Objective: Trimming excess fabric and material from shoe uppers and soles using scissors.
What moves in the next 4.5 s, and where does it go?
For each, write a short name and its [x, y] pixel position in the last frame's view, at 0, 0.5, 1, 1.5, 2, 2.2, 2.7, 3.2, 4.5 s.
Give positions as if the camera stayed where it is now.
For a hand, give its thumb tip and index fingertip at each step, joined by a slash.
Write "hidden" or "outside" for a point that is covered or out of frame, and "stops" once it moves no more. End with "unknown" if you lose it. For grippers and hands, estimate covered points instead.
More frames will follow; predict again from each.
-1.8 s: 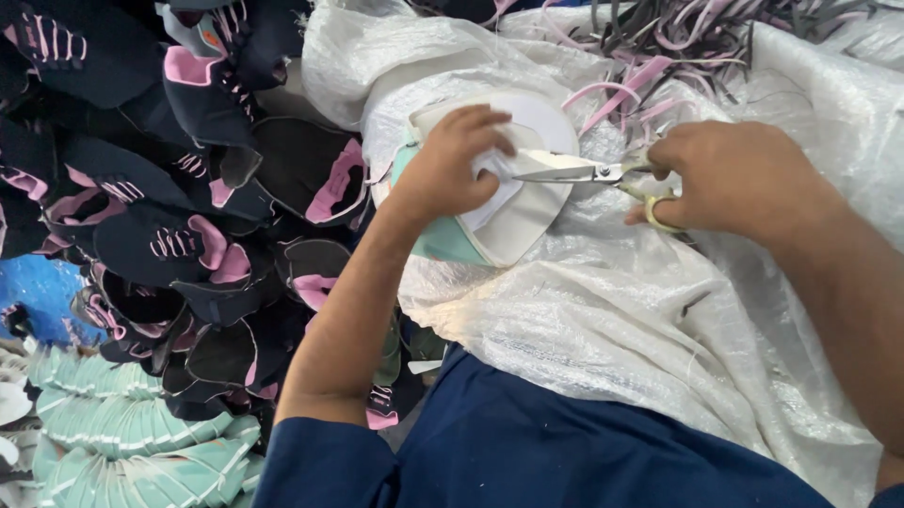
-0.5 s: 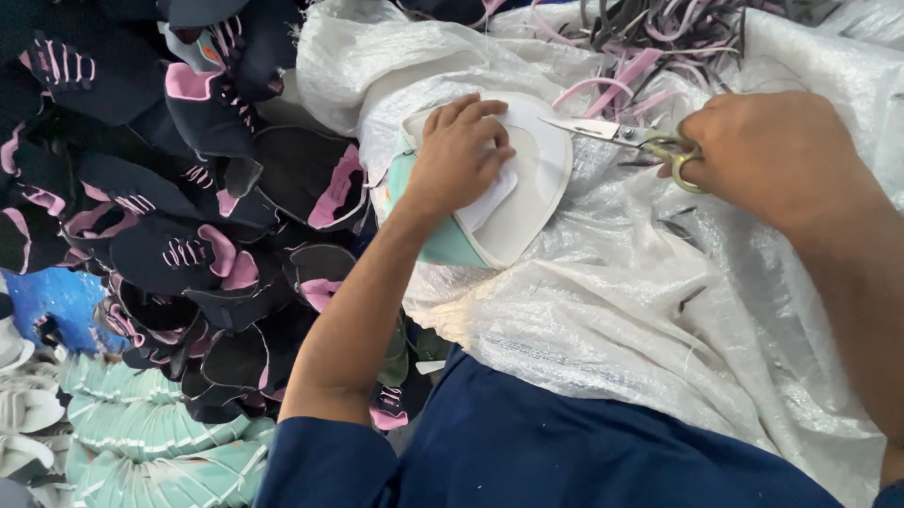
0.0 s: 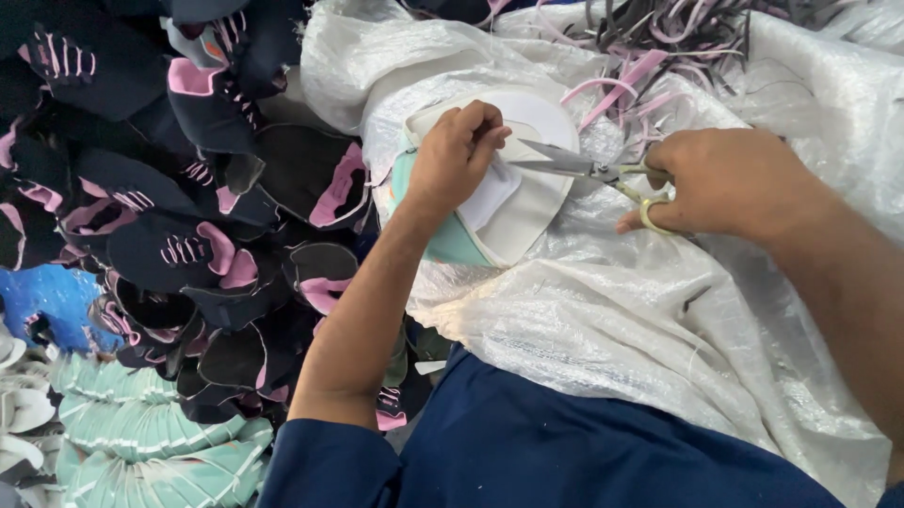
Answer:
metal scissors with yellow handles: [603, 172] [583, 170] [619, 128] [612, 143] [641, 87] [655, 100] [640, 102] [643, 98] [657, 92]
white and mint shoe upper: [484, 178] [485, 179] [489, 178] [492, 177] [490, 172] [497, 168] stops
left hand: [507, 131]/[495, 129] [496, 125]/[488, 121] [468, 114]/[449, 82] [464, 106]/[462, 110] [505, 128]/[484, 113] [531, 153]/[502, 132] [501, 84]/[493, 81] [551, 147]/[536, 125] [427, 150]/[428, 109]
right hand: [635, 229]/[668, 182] [621, 209]/[638, 187] [653, 169]/[687, 144] [648, 183]/[683, 160] [665, 149]/[714, 130] [675, 147]/[719, 125] [672, 156]/[715, 133] [678, 156]/[721, 133] [687, 146]/[720, 121]

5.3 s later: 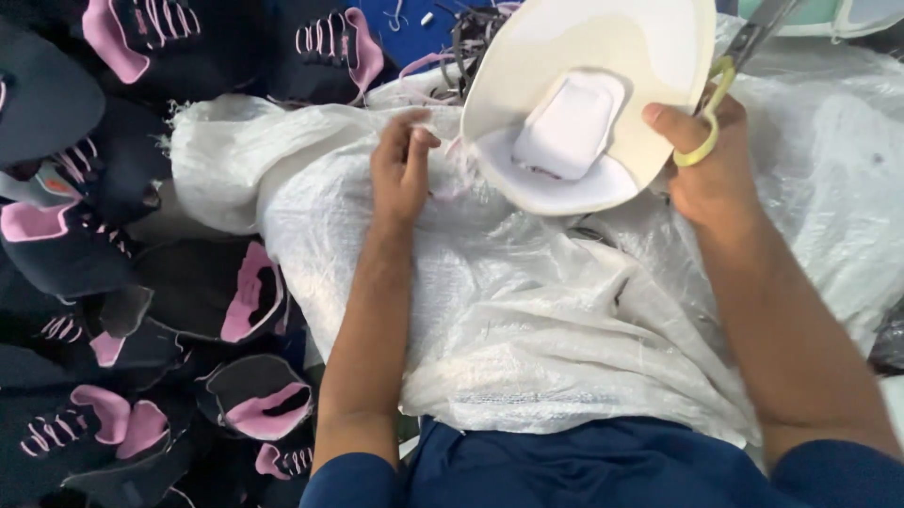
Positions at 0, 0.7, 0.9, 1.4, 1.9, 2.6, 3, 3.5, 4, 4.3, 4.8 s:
metal scissors with yellow handles: [737, 51] [646, 84] [577, 92] [515, 157] [523, 154] [527, 144] [508, 177] [527, 148] [514, 161] [508, 156] [525, 140]
white and mint shoe upper: [582, 102] [533, 154] [499, 178] [363, 187] [387, 202] [398, 241] [460, 266] [449, 246] [405, 220] [426, 224] [421, 220]
left hand: [427, 130]/[426, 107] [505, 239]/[529, 196] [490, 186]/[497, 144] [403, 176]/[401, 140] [405, 210]/[411, 180] [404, 183]/[421, 150] [405, 179]/[430, 148] [411, 174]/[419, 132] [378, 153]/[391, 124] [373, 189]/[387, 165] [382, 145]/[396, 127]
right hand: [646, 117]/[644, 73] [584, 154]/[581, 127] [559, 163]/[558, 146] [528, 221]/[554, 187] [535, 206]/[567, 189] [535, 198]/[537, 191] [525, 226]/[518, 207] [528, 203]/[528, 194] [530, 205]/[554, 171] [528, 208]/[547, 172] [526, 193]/[561, 168]

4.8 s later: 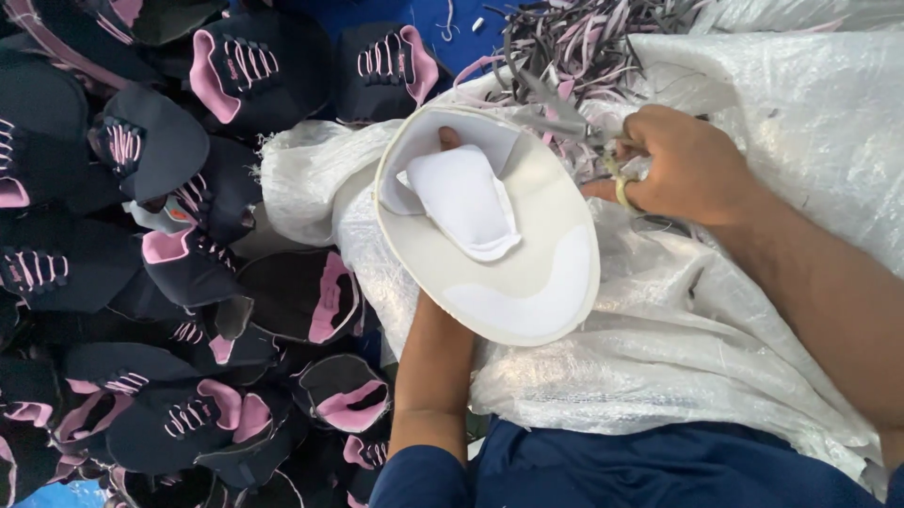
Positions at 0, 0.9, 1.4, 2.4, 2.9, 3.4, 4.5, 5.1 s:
metal scissors with yellow handles: [589, 135] [614, 111] [611, 109] [576, 149] [577, 147] [587, 132] [576, 151] [797, 29]
white and mint shoe upper: [487, 223] [432, 66] [442, 64] [494, 69] [475, 74] [509, 79] [510, 76] [499, 152]
left hand: [443, 153]/[456, 132] [441, 140]/[463, 124] [441, 137]/[461, 122] [463, 139]/[453, 120] [460, 135]/[449, 120] [472, 139]/[466, 119] [469, 135]/[472, 120] [435, 179]/[434, 160]
right hand: [594, 192]/[633, 161] [612, 162]/[641, 164] [599, 165]/[627, 160] [586, 198]/[627, 157] [582, 203]/[630, 167] [594, 185]/[637, 147] [622, 179]/[632, 159] [728, 79]/[726, 105]

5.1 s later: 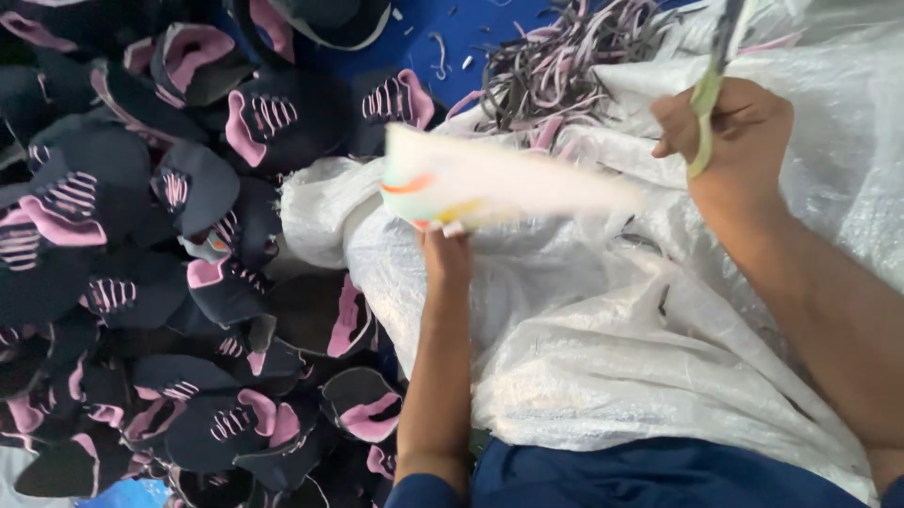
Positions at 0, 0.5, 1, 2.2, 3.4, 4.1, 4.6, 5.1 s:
metal scissors with yellow handles: [715, 63] [772, 45] [832, 21] [585, 206] [702, 68] [645, 89] [567, 176] [562, 181]
white and mint shoe upper: [487, 181] outside outside outside outside hidden hidden hidden
white and mint shoe upper: hidden hidden outside [665, 63] [612, 88] [485, 95] [443, 115] [496, 120]
left hand: [434, 207]/[436, 189] [318, 66]/outside [618, 128]/[622, 111] [517, 127]/[546, 131] [484, 141]/[499, 159] [382, 181]/[425, 181] [463, 192]/[464, 167] [510, 207]/[515, 190]
right hand: [657, 111]/[665, 133] [716, 84]/[713, 111] [752, 72]/[735, 100] [603, 235]/[629, 219] [666, 98]/[649, 138] [615, 141]/[617, 159] [569, 238]/[586, 211] [562, 241]/[600, 224]

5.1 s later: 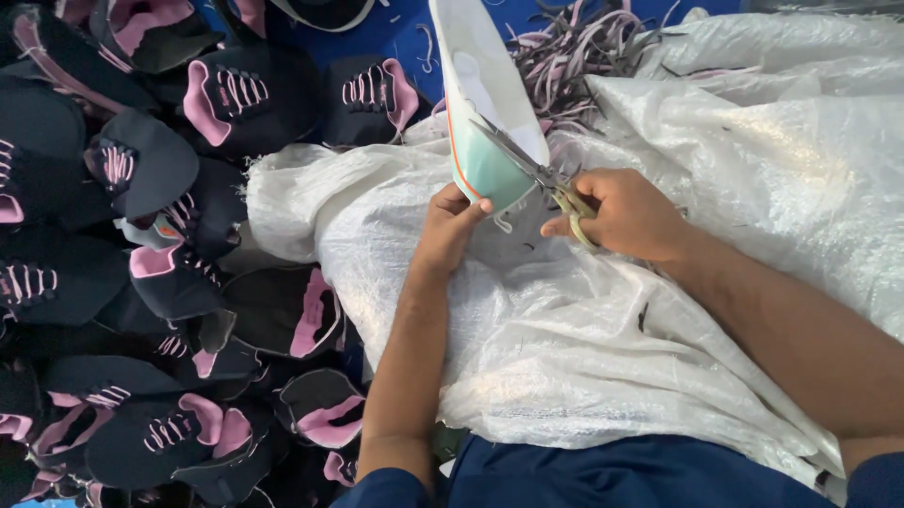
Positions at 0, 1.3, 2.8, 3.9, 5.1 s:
metal scissors with yellow handles: [547, 178] [572, 148] [540, 233] [535, 219] [599, 123]
white and mint shoe upper: [487, 110] [448, 100] [425, 244] [416, 214] [533, 252]
left hand: [489, 202]/[493, 185] [479, 187]/[467, 164] [432, 169]/[421, 157] [450, 194]/[438, 181] [461, 178]/[460, 159]
right hand: [546, 238]/[581, 223] [562, 199]/[588, 197] [580, 251]/[588, 217] [581, 234]/[588, 214] [565, 191]/[570, 177]

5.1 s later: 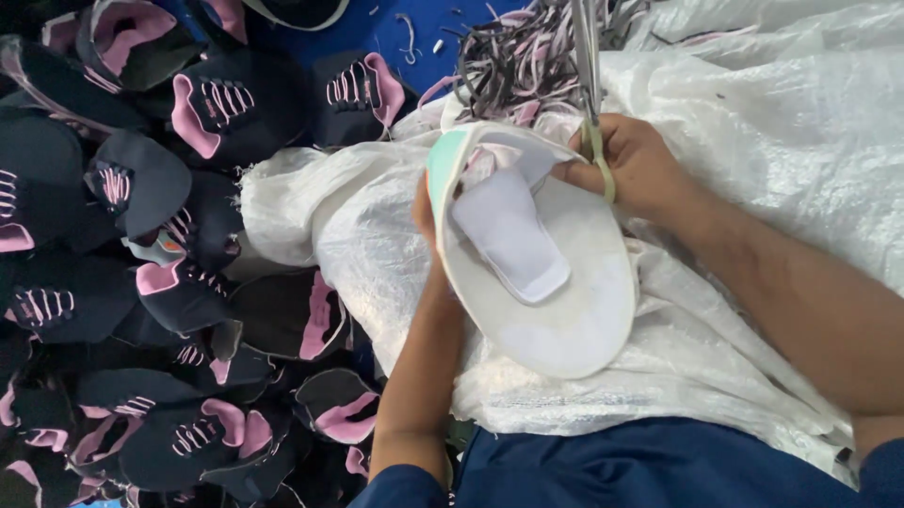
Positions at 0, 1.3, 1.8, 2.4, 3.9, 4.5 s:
metal scissors with yellow handles: [592, 106] [536, 166] [533, 163] [532, 180] [538, 156] [564, 127]
white and mint shoe upper: [531, 247] [477, 230] [430, 264] [356, 221] [417, 178] [387, 168]
left hand: [451, 175]/[449, 154] [399, 249]/[387, 232] [394, 250]/[384, 232] [395, 250]/[387, 228] [408, 239]/[404, 213] [434, 176]/[428, 146]
right hand: [560, 181]/[565, 166] [565, 197]/[588, 183] [535, 221]/[567, 175] [539, 226]/[575, 200] [545, 212]/[580, 192] [555, 181]/[583, 178]

